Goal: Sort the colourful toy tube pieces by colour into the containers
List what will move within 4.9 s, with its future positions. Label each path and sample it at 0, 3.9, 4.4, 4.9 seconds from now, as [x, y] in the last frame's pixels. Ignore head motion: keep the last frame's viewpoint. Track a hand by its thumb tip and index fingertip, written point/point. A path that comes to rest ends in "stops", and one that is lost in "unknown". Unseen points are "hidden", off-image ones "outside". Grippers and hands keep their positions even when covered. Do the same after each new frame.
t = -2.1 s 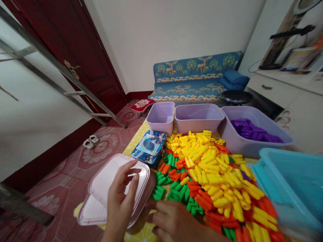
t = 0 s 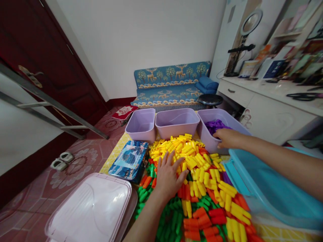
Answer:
large lavender plastic tub: [221, 129] hidden hidden [229, 119]
bunch of purple tube pieces: [217, 126] hidden [174, 192] [174, 192]

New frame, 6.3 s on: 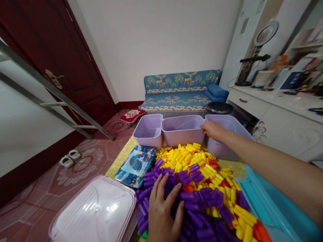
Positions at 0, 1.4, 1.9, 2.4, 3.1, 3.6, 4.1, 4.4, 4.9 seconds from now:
medium lavender plastic tub: [184, 130] [192, 126] [189, 125] [185, 117] [190, 127] [191, 128] stops
small lavender plastic tub: [149, 130] [149, 130] [150, 130] [149, 129] [160, 130] [161, 126] [161, 128] [161, 129] [161, 125]
left hand: [176, 201]/[181, 185] [176, 197]/[174, 176] [156, 143]/[157, 135] [154, 141]/[157, 141] [164, 138]/[167, 138] [164, 136]/[167, 135] [165, 136]/[167, 136] stops
right hand: [205, 132]/[203, 132] [188, 140]/[187, 138] [181, 138]/[183, 136] [177, 134]/[178, 131] [183, 140]/[183, 139] [186, 143]/[184, 142] stops

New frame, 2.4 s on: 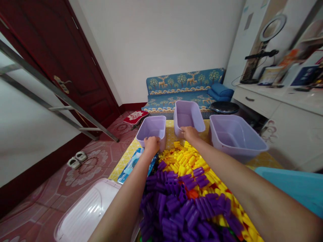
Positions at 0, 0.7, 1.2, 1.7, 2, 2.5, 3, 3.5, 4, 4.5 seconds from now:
medium lavender plastic tub: [188, 118] [193, 129] [195, 129] [195, 130] [196, 130] stops
small lavender plastic tub: [152, 131] [162, 132] [163, 128] [164, 130] [164, 131] [164, 126] [165, 129] [165, 130] [164, 133] [164, 133]
left hand: [157, 143]/[160, 144] [167, 141]/[170, 140] [167, 138]/[170, 136] [168, 138]/[170, 138] [168, 139]/[170, 139] [166, 139]/[168, 140] [169, 142]/[171, 143] [173, 142]/[174, 142] [176, 161]/[178, 148] [131, 189]/[131, 175]
right hand: [180, 136]/[181, 132] [187, 142]/[186, 141] [190, 145]/[188, 144] [189, 145]/[188, 144] [190, 146]/[189, 145] [190, 147]/[188, 145] [189, 146]/[187, 145] [188, 147]/[188, 145] [197, 154]/[191, 145] outside

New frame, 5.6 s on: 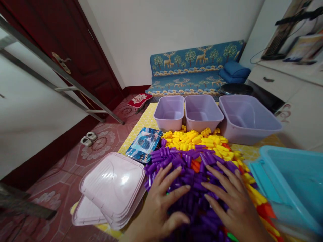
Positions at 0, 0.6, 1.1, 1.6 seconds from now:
blue printed hinged tin: [144, 145] [146, 143] [143, 139] [143, 136]
bunch of purple tube pieces: [192, 188] [183, 188] stops
left hand: [185, 210]/[187, 182] [148, 163]/[143, 143] [140, 157]/[140, 141] [142, 154]/[143, 143]
right hand: [209, 194]/[203, 185] [209, 194]/[205, 185] [198, 177]/[192, 172] [148, 161]/[146, 151]

